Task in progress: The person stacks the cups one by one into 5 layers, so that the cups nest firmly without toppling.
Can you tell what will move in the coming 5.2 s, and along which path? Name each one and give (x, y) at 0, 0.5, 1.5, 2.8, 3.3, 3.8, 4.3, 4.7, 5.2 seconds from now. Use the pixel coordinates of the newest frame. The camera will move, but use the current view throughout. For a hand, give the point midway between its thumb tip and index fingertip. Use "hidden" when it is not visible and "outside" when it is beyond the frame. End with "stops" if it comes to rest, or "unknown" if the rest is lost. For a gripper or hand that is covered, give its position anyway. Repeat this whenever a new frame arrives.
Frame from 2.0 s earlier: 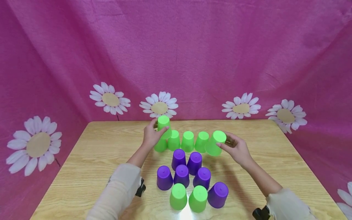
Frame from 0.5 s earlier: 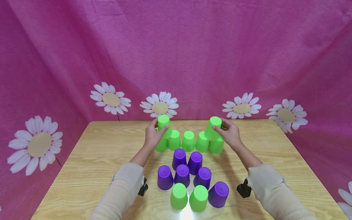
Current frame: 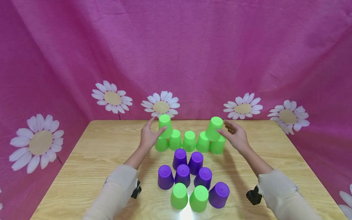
left hand: (163, 121) (157, 123) (162, 138) (172, 175) (176, 185) (179, 187) (182, 188) stops
right hand: (222, 125) (226, 128) (221, 150) (205, 186) (202, 189) stops

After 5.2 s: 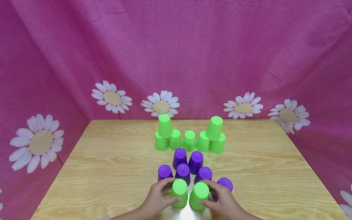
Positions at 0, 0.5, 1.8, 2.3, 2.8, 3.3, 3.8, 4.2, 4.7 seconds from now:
green plastic cup: (179, 193) (179, 187) (175, 154) (174, 145) (178, 139) (179, 133) (182, 130) stops
green plastic cup: (199, 196) (201, 187) (203, 153) (202, 146) (200, 138) (198, 133) (199, 130) stops
left hand: (182, 186) (181, 181) (177, 150) (175, 140) (179, 133) (181, 128) (185, 126) (184, 125) (183, 122)
right hand: (200, 188) (202, 180) (205, 147) (204, 140) (202, 132) (199, 128) (200, 124) (200, 123) (201, 121)

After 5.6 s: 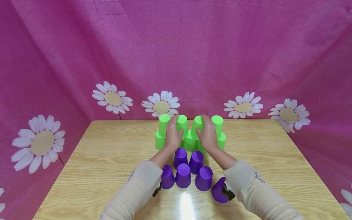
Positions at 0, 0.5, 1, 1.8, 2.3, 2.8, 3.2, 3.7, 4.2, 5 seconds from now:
purple plastic cup: (220, 190) (220, 190) (220, 190) (220, 190) (220, 190) (220, 190) (220, 190) (222, 189) (224, 184) (226, 170)
left hand: (183, 120) (182, 122) (181, 126) (178, 139) (175, 148) (172, 155) (172, 163) (171, 169) (170, 172) (166, 168)
right hand: (201, 121) (200, 119) (200, 125) (208, 140) (214, 152) (220, 169) (223, 179) (224, 182) (226, 178) (228, 165)

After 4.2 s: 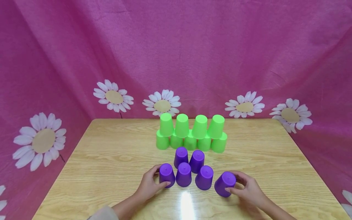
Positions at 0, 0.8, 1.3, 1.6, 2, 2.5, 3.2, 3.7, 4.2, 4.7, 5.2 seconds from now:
purple plastic cup: (167, 175) (163, 171) (161, 164) (160, 159) (158, 154) (156, 146) (159, 136) (162, 130) (163, 122) (166, 116) (168, 111)
purple plastic cup: (225, 184) (227, 170) (227, 161) (227, 155) (225, 150) (220, 146) (213, 136) (208, 129) (202, 120) (199, 116) (197, 110)
left hand: (171, 171) (167, 167) (165, 160) (163, 155) (161, 150) (159, 143) (161, 135) (165, 128) (166, 121) (169, 114) (170, 108)
right hand: (227, 178) (229, 165) (230, 156) (230, 151) (228, 146) (223, 141) (216, 133) (211, 125) (205, 116) (201, 111) (199, 105)

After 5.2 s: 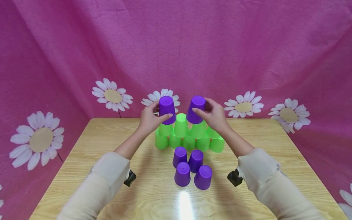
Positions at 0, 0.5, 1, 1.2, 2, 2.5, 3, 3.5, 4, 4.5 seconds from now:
left hand: (170, 108) (172, 106) (174, 105) (174, 105) (173, 106) (167, 107) (162, 115) (162, 124) (165, 133) (172, 145)
right hand: (198, 105) (195, 103) (195, 102) (194, 103) (194, 103) (200, 106) (207, 112) (209, 121) (210, 132) (210, 144)

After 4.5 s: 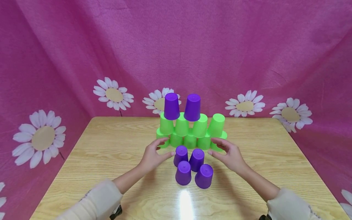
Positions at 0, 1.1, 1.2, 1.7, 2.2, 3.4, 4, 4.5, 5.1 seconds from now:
purple plastic cup: (183, 173) (183, 173) (183, 173) (183, 173) (184, 173) (182, 173) (177, 172) (171, 169) (164, 163)
purple plastic cup: (204, 176) (204, 176) (204, 176) (204, 176) (205, 176) (217, 155) (220, 144) (219, 132) (217, 120)
left hand: (173, 144) (183, 163) (183, 164) (185, 168) (186, 169) (184, 168) (180, 167) (174, 164) (166, 158)
right hand: (211, 144) (207, 167) (207, 168) (205, 172) (206, 172) (219, 152) (221, 142) (220, 131) (217, 120)

